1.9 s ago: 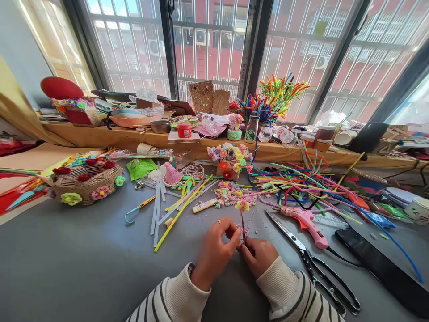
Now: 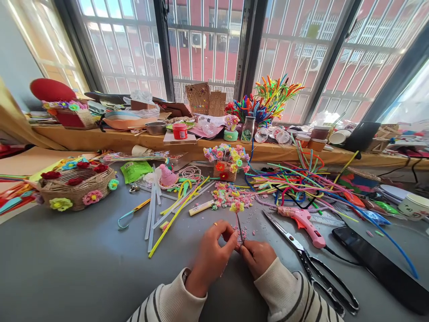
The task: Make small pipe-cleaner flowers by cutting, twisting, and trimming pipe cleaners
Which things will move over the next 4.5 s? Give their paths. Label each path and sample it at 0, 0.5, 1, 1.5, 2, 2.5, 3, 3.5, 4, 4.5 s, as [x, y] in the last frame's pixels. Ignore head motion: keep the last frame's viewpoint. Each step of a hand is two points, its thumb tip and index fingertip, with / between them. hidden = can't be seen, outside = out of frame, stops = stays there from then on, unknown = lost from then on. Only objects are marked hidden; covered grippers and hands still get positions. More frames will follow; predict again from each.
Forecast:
small pipe-cleaner flower with dark stem: [239, 224] [241, 224] [241, 223] [246, 223] [248, 224] [248, 223] [246, 223] [246, 223] [247, 225] [246, 220]
left hand: [235, 232]/[235, 243] [234, 232]/[234, 241] [234, 230]/[233, 241] [232, 226]/[233, 232] [234, 226]/[236, 232] [232, 224]/[233, 231] [230, 225]/[231, 229] [236, 232]/[238, 236] [235, 229]/[236, 233] [222, 217]/[225, 220]
right hand: [238, 242]/[242, 258] [235, 243]/[245, 261] [236, 241]/[246, 260] [245, 241]/[247, 271] [246, 240]/[246, 267] [244, 235]/[251, 261] [240, 239]/[251, 262] [240, 242]/[250, 262] [241, 239]/[252, 261] [239, 240]/[251, 255]

